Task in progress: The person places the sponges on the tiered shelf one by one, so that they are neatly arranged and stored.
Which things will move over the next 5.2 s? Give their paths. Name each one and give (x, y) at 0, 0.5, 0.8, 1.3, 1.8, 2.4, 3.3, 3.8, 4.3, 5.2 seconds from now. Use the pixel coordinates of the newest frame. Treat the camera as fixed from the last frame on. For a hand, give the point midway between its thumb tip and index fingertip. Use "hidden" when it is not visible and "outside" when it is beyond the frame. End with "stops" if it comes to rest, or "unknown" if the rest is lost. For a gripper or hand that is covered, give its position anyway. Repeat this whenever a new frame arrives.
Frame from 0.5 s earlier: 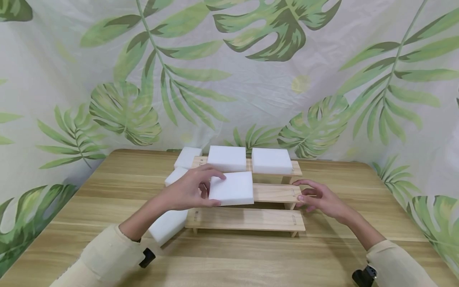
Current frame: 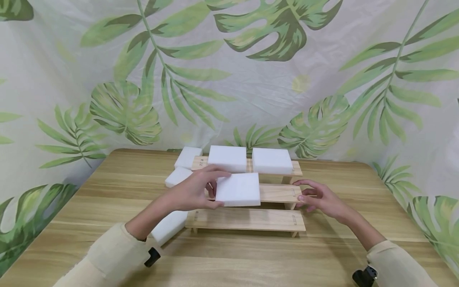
white rectangular sponge: (238, 189) (248, 190) (257, 193) (267, 195) (275, 195) (275, 195) (275, 190) stops
left hand: (219, 189) (228, 194) (236, 196) (247, 198) (254, 197) (255, 197) (254, 192) (255, 189) (255, 188) (250, 188)

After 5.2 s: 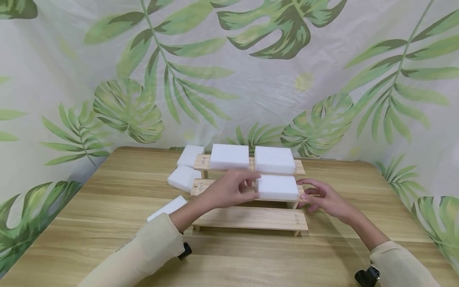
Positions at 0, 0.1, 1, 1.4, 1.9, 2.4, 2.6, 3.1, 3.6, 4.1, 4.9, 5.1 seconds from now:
white rectangular sponge: (169, 208) (169, 208) (169, 208) (169, 208) (169, 213) (173, 211) (174, 209) (171, 208) (166, 207) (165, 195) (174, 189) (177, 186)
left hand: (252, 187) (249, 187) (187, 191) (170, 201) (163, 200) (163, 206) (164, 208) (161, 210) (157, 206) (152, 196) (159, 189) (162, 188)

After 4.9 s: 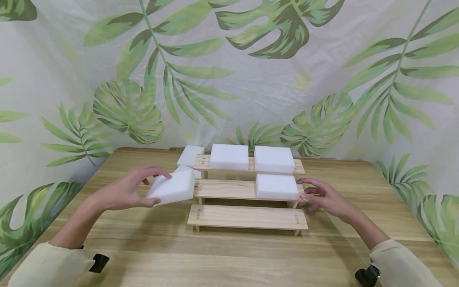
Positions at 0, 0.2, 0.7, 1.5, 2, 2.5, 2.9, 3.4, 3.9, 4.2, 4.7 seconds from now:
white rectangular sponge: (171, 187) (174, 186) (183, 187) (195, 191) (203, 191) (212, 190) (219, 189) (227, 190) stops
left hand: (158, 189) (161, 188) (170, 189) (181, 192) (189, 192) (197, 190) (204, 190) (212, 191) stops

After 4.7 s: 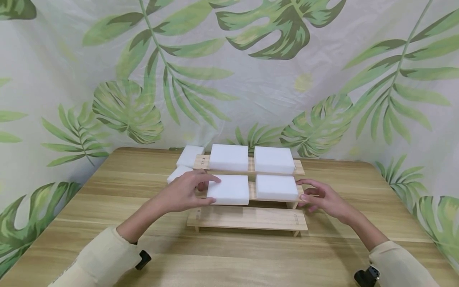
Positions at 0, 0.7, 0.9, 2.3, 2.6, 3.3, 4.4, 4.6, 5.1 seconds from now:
white rectangular sponge: (179, 173) (179, 173) (179, 173) (179, 173) (179, 173) (184, 179) (182, 185) stops
left hand: (210, 192) (210, 186) (210, 185) (207, 183) (195, 179) (173, 176) (165, 190) stops

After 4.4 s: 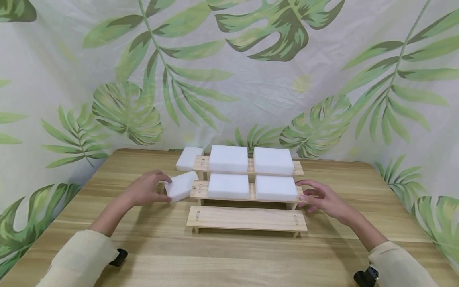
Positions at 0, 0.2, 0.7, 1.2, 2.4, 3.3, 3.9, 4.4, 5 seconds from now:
white rectangular sponge: (181, 186) (181, 187) (180, 185) (180, 184) (168, 177) (169, 174) (171, 176) (180, 180) (198, 183)
left hand: (165, 191) (164, 193) (164, 193) (162, 188) (150, 182) (147, 179) (149, 179) (158, 186) (174, 188)

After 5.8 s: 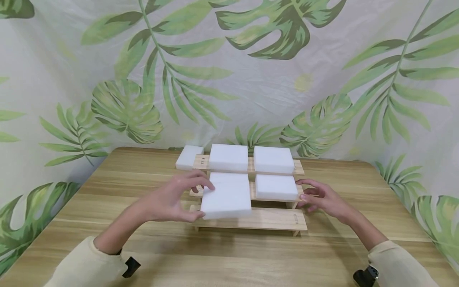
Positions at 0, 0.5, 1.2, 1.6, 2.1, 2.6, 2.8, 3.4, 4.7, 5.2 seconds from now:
white rectangular sponge: (227, 200) (244, 214) (264, 229) (267, 226) (267, 224) (269, 222) (270, 221) (275, 215) stops
left hand: (201, 202) (218, 215) (234, 230) (239, 229) (241, 227) (242, 226) (244, 224) (250, 217) (252, 215) (238, 203)

